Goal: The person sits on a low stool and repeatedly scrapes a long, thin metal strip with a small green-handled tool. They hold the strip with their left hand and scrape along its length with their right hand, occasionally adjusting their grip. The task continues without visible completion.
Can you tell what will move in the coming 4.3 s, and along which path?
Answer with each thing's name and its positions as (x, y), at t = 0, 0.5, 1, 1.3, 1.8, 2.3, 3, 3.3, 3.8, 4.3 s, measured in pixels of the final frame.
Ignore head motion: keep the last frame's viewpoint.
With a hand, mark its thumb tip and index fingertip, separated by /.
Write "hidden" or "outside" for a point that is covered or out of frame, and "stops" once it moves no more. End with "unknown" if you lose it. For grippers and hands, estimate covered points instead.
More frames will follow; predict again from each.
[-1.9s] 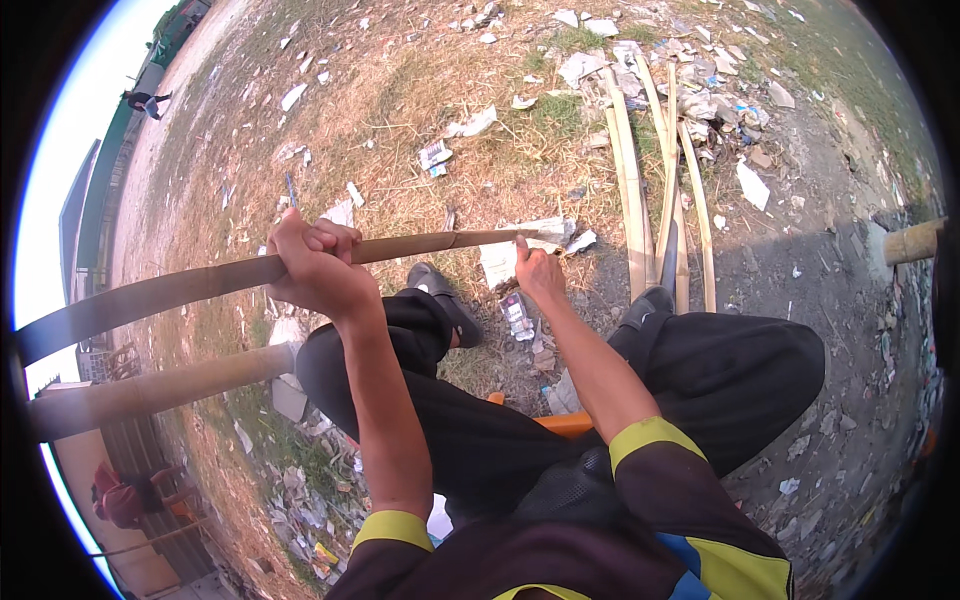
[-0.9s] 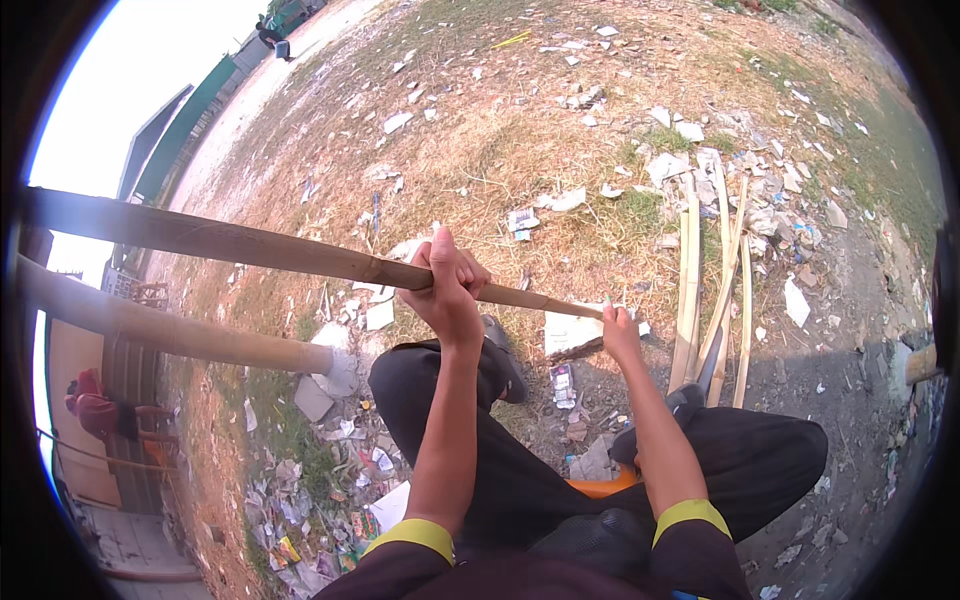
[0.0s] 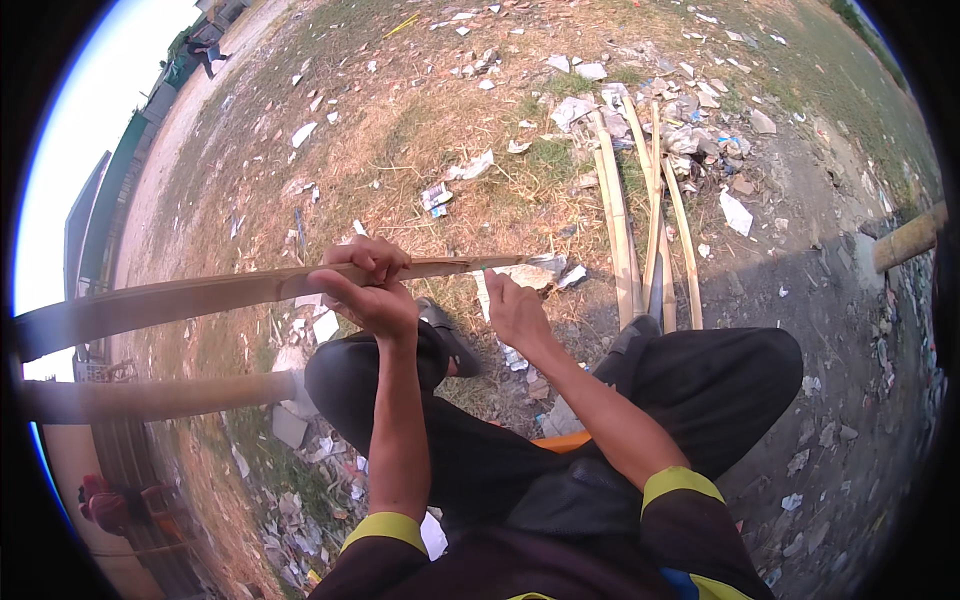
long thin bamboo strip: (288, 282) (297, 289) (284, 270) (280, 266) (284, 275) (273, 279) (265, 285) (274, 300) (286, 301) (280, 307)
small green-handled knife: (487, 270) (494, 267) (493, 285) (501, 282) (515, 285) (516, 284) (571, 305) (477, 292) (511, 291) (523, 292)
left hand: (307, 281)/(364, 264) (308, 275)/(366, 261) (296, 271)/(359, 263) (294, 271)/(358, 266) (291, 274)/(359, 260) (276, 279)/(343, 269) (277, 287)/(332, 276) (285, 300)/(345, 292) (291, 305)/(354, 295) (286, 316)/(350, 305)
right hand: (491, 272)/(497, 291) (500, 268)/(511, 290) (500, 287)/(508, 310) (510, 289)/(517, 313) (520, 285)/(526, 306) (518, 283)/(527, 304) (570, 306)/(578, 316) (485, 299)/(495, 310) (510, 292)/(519, 307) (524, 295)/(533, 307)

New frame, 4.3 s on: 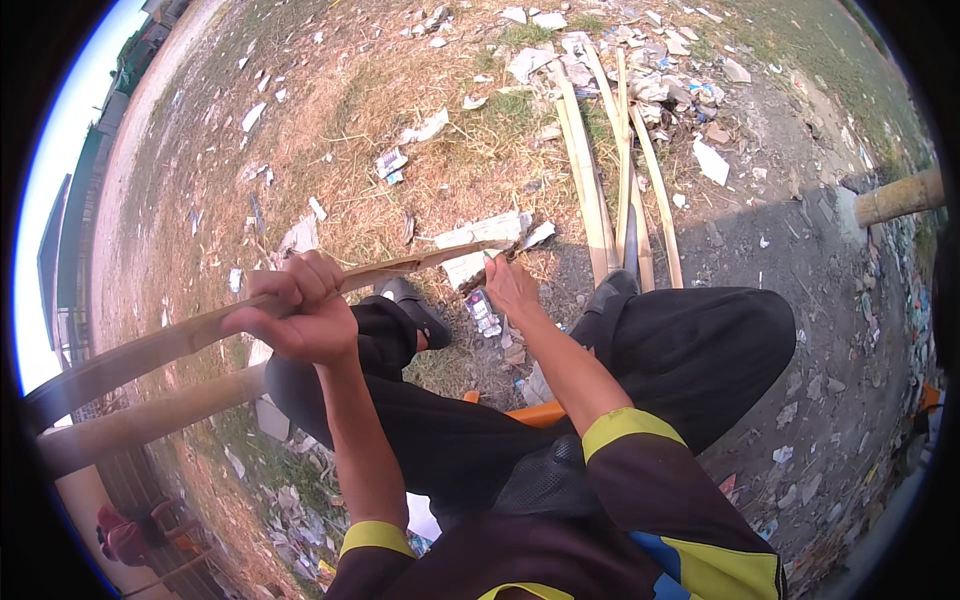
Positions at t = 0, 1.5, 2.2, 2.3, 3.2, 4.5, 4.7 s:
long thin bamboo strip: (218, 324) (227, 349) (225, 351) (216, 347) (237, 355) (225, 339) (219, 341)
small green-handled knife: (487, 256) (519, 270) (510, 258) (507, 254) (465, 269) (497, 259) (476, 254)
left hand: (225, 333)/(291, 307) (235, 348)/(297, 315) (229, 352)/(294, 319) (224, 351)/(288, 317) (242, 372)/(317, 327) (234, 353)/(301, 311) (229, 351)/(296, 309)
right hand: (488, 260)/(499, 271) (515, 265)/(530, 273) (510, 258)/(520, 268) (511, 255)/(521, 266) (471, 273)/(483, 293) (498, 265)/(510, 283) (485, 260)/(494, 271)

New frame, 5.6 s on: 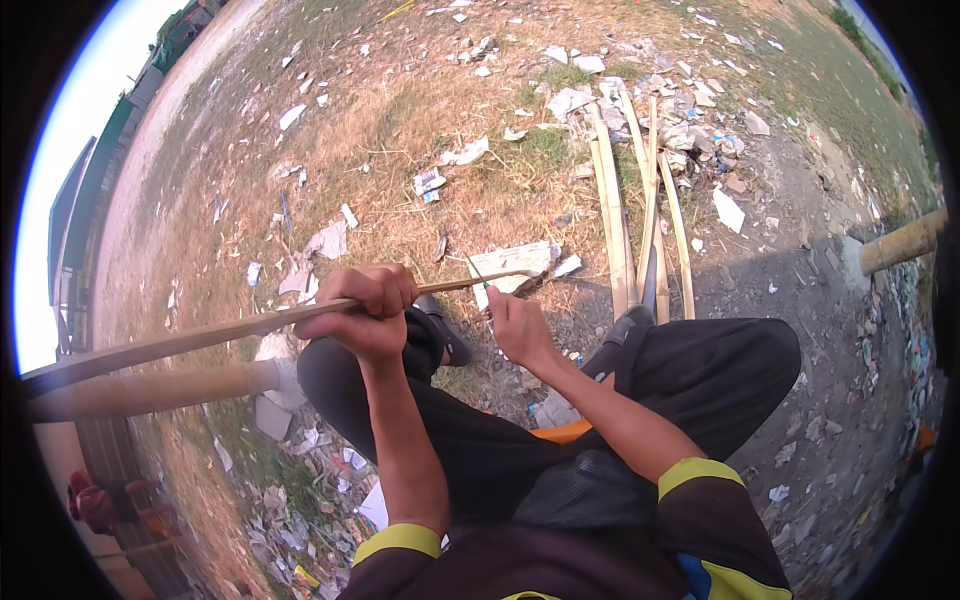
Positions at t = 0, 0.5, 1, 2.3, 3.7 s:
long thin bamboo strip: (282, 316) (291, 322) (290, 296) (295, 330) (266, 312)
small green-handled knife: (485, 283) (484, 292) (514, 294) (510, 288) (539, 271)
left hand: (292, 337)/(367, 307) (287, 342)/(367, 309) (305, 311)/(379, 291) (302, 338)/(373, 310) (275, 325)/(344, 298)
right hand: (493, 289)/(501, 316) (488, 297)/(492, 320) (523, 304)/(529, 327) (514, 289)/(520, 318) (537, 282)/(543, 306)

